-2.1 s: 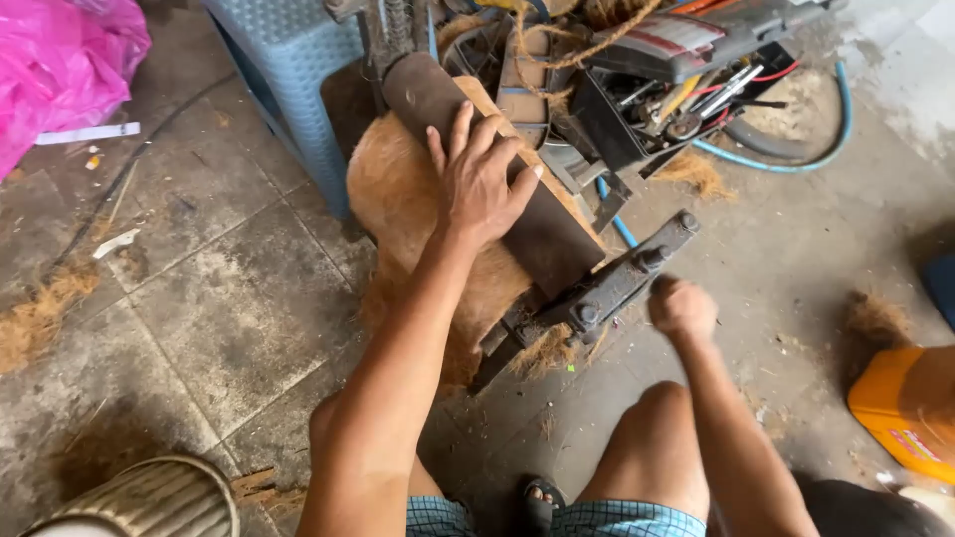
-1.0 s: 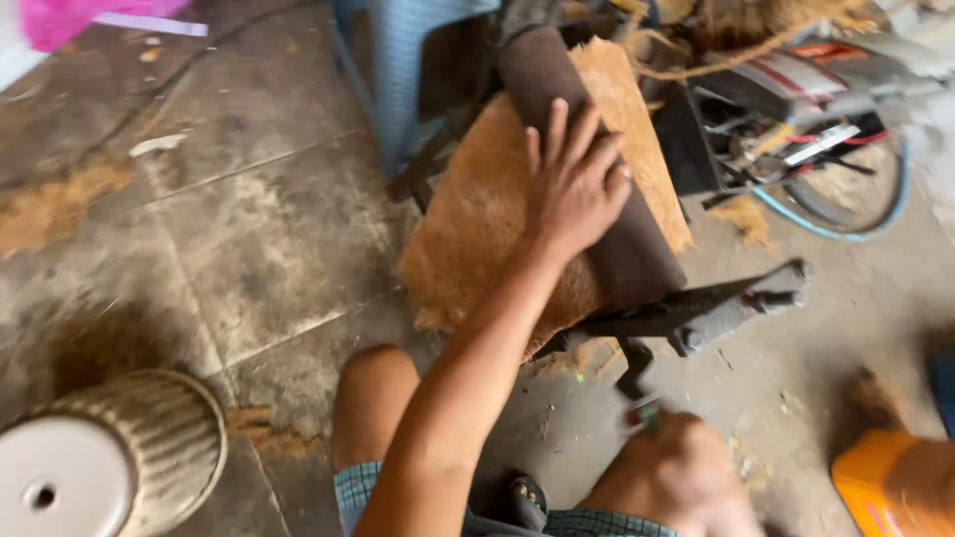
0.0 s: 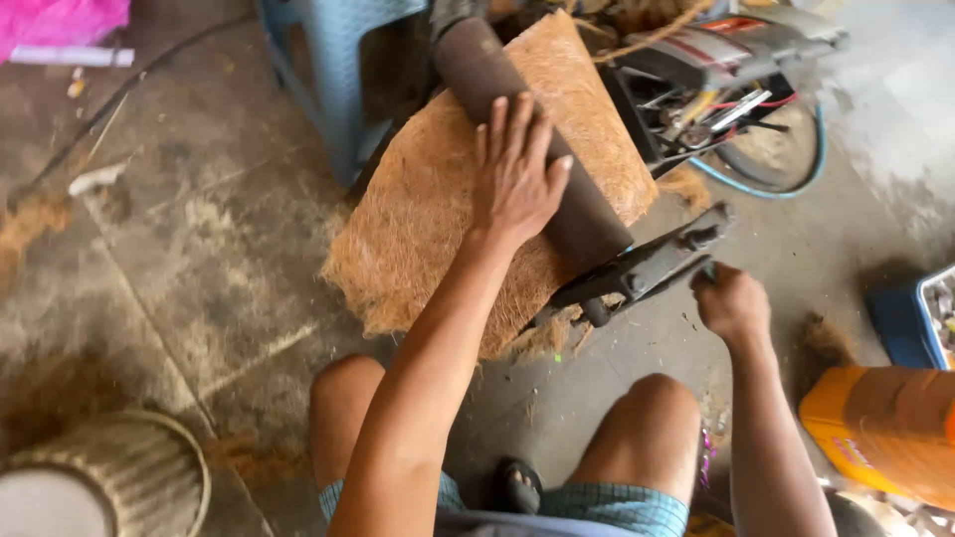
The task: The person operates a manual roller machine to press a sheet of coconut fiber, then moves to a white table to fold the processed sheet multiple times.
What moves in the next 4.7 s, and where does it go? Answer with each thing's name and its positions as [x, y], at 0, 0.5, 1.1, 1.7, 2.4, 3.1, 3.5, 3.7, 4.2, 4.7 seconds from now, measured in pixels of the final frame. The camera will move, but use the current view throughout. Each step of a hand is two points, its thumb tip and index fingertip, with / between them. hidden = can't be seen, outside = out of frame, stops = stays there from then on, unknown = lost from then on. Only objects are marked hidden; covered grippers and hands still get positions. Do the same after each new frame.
brown coconut fiber sheet: [470, 201] [460, 213] [452, 209] [466, 220] [464, 220] [467, 211] [471, 211] [452, 208] [447, 199] [475, 215]
metal crank handle of the roller machine: [706, 272] [606, 363] [705, 289] [585, 336] [706, 283] [682, 290] [530, 370] [678, 289] [569, 382] [518, 374]
left hand: [568, 168]/[549, 120] [583, 168]/[563, 135] [589, 172]/[571, 141] [583, 153]/[569, 122] [607, 158]/[571, 154] [583, 167]/[569, 155] [598, 170]/[576, 150] [592, 173]/[576, 156] [602, 173]/[579, 166] [595, 172]/[575, 144]
right hand: [703, 288]/[709, 297] [604, 359]/[614, 367] [710, 298]/[715, 314] [581, 337]/[583, 339] [701, 289]/[704, 298] [680, 295]/[685, 302] [527, 385]/[529, 395] [678, 295]/[677, 296] [563, 395]/[576, 414] [556, 366]/[557, 369]

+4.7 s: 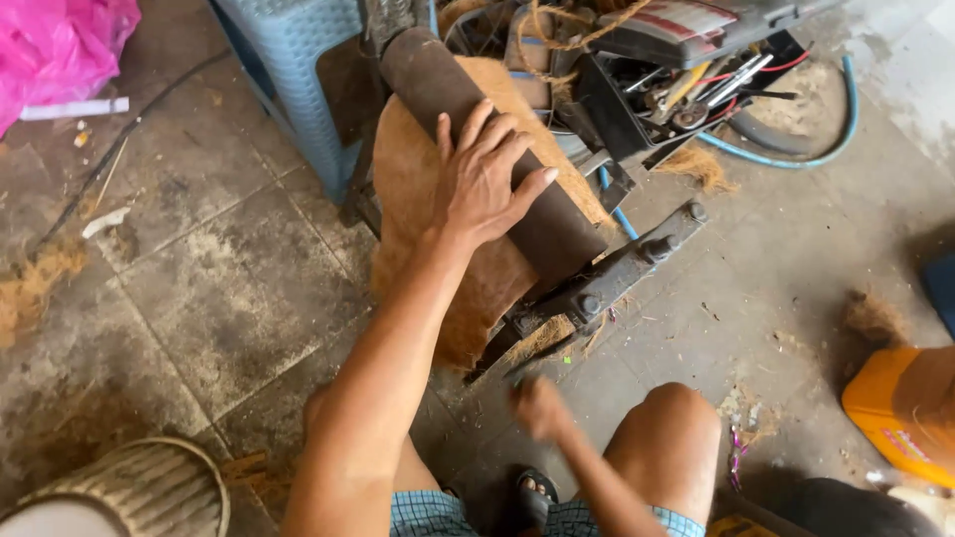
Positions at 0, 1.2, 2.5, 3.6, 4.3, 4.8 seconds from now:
brown coconut fiber sheet: [448, 224] [441, 229] [446, 228] [437, 226] [403, 225] [442, 231]
metal crank handle of the roller machine: [518, 377] [535, 368] [586, 343] [532, 368] [546, 398] [682, 275]
left hand: [554, 170]/[533, 141] [548, 164]/[528, 154] [544, 162]/[529, 140] [548, 171]/[531, 151] [555, 166]/[536, 161] [539, 166]/[532, 148]
right hand: [556, 366]/[558, 369] [539, 383]/[541, 389] [588, 360]/[588, 371] [531, 389]/[532, 385] [546, 415]/[543, 419] [686, 285]/[687, 288]

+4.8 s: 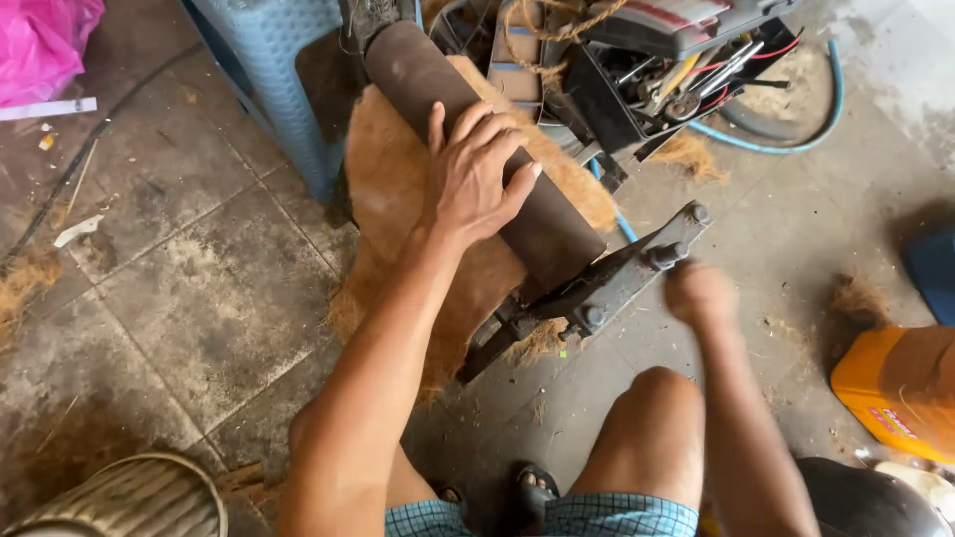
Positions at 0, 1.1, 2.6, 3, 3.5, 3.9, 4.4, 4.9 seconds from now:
brown coconut fiber sheet: [433, 231] [429, 230] [444, 221] [443, 233] [432, 228] [411, 235] [387, 233] [331, 294]
metal crank handle of the roller machine: [676, 270] [511, 418] [508, 415] [682, 278] [508, 416] [692, 279] [512, 389] [600, 315]
left hand: [533, 165]/[525, 146] [556, 173]/[526, 162] [547, 166]/[524, 150] [545, 169]/[527, 153] [562, 168]/[528, 156] [518, 146]/[502, 109] [478, 343]/[412, 257] [340, 393]/[307, 343]
right hand: [680, 280]/[680, 283] [504, 437]/[524, 451] [514, 461]/[514, 456] [679, 287]/[687, 293] [504, 433]/[518, 446] [680, 307]/[693, 313] [489, 411]/[516, 399] [587, 326]/[596, 313]

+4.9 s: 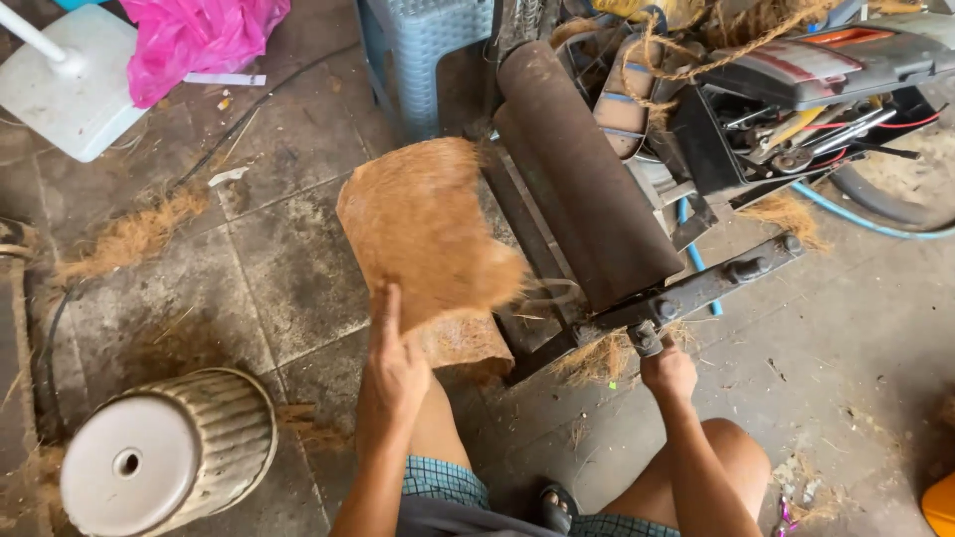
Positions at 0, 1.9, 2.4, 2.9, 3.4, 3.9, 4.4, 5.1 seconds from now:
brown coconut fiber sheet: [425, 246] [381, 425] [395, 405] [416, 310] [437, 296] [441, 292] [445, 287] [457, 278]
metal crank handle of the roller machine: [660, 345] [658, 353] [658, 353] [658, 353] [658, 353] [669, 363] [648, 356] [560, 387]
right hand: [645, 351]/[656, 342] [567, 405]/[557, 392] [571, 395]/[563, 377] [530, 363]/[558, 387] [522, 339]/[520, 341] [639, 381]/[663, 378] [628, 361]/[645, 364] [558, 402]/[564, 419]

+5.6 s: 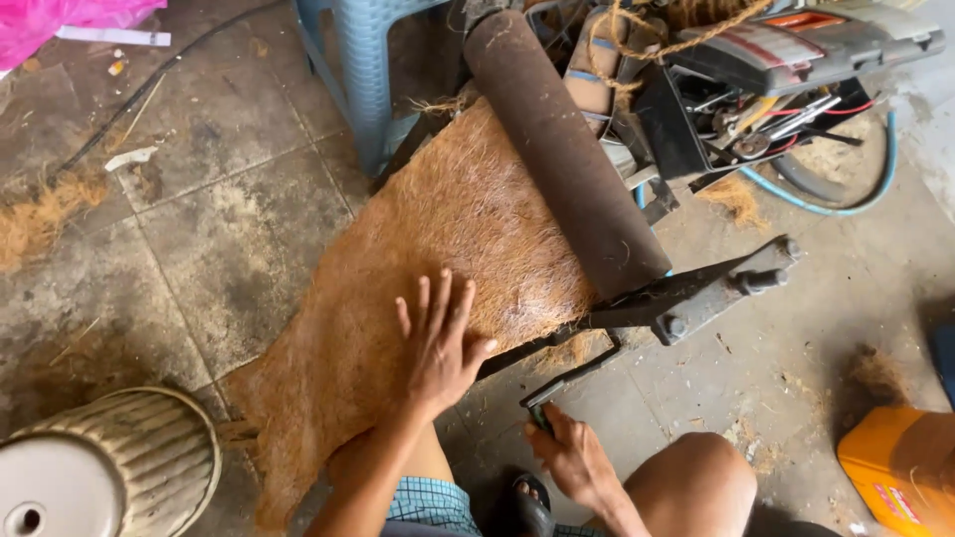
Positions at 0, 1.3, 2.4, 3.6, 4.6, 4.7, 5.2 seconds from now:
brown coconut fiber sheet: [410, 291] [444, 274] [358, 285] [388, 288] [298, 330] [293, 337] [387, 285]
metal crank handle of the roller machine: [534, 407] [733, 340] [666, 321] [580, 352] [526, 390] [537, 417] [592, 348]
left hand: [493, 332]/[465, 273] [277, 342]/[269, 361] [227, 397]/[213, 417] [260, 390]/[250, 399] [58, 530]/[39, 526] [80, 503]/[60, 501] [259, 404]/[240, 411]
right hand: [528, 422]/[543, 440] [735, 346]/[737, 335] [660, 320]/[669, 334] [579, 352]/[579, 361] [523, 411]/[534, 419] [524, 437]/[519, 437] [586, 354]/[582, 353]

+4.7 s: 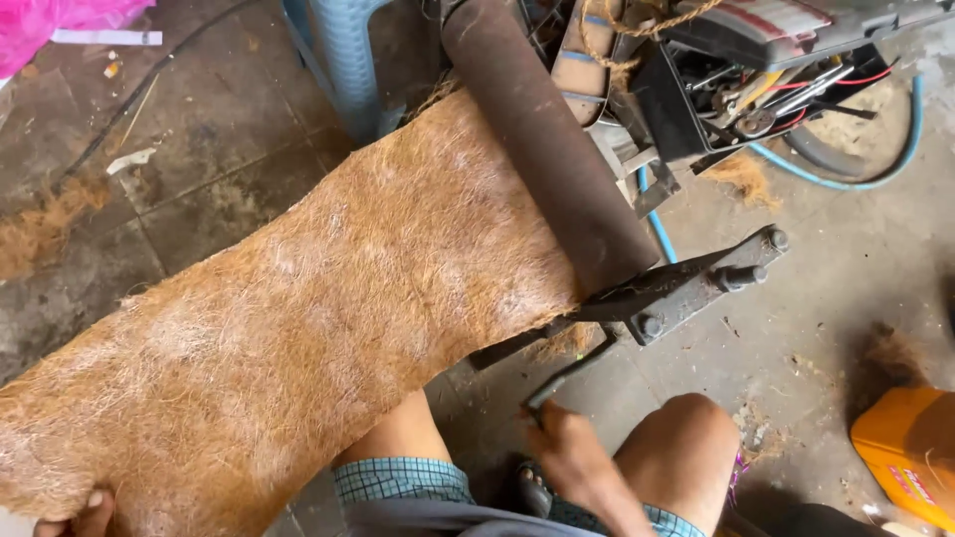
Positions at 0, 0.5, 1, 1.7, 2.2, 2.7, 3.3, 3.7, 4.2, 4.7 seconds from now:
brown coconut fiber sheet: [298, 328] [386, 275] [433, 249] [292, 318] [293, 322] [366, 284] [425, 241] [344, 292] [361, 286] [460, 224]
metal crank handle of the roller machine: [534, 406] [598, 331] [566, 403] [548, 393] [531, 385] [626, 319] [536, 389] [742, 280] [762, 279] [631, 368]
left hand: [104, 493]/[86, 490] [264, 396]/[246, 404] [319, 350]/[310, 366] [93, 503]/[70, 515] [75, 506]/[57, 529] [233, 400]/[226, 408] [312, 348]/[297, 358] [190, 416]/[172, 432] [192, 418]/[178, 444] [355, 321]/[338, 333]
right hand: [525, 423]/[520, 423] [592, 336]/[587, 335] [558, 426]/[552, 415] [544, 411]/[536, 402] [535, 406]/[524, 413] [627, 324]/[623, 325] [526, 411]/[532, 421] [745, 291]/[742, 299] [754, 287]/[759, 295] [622, 400]/[617, 391]

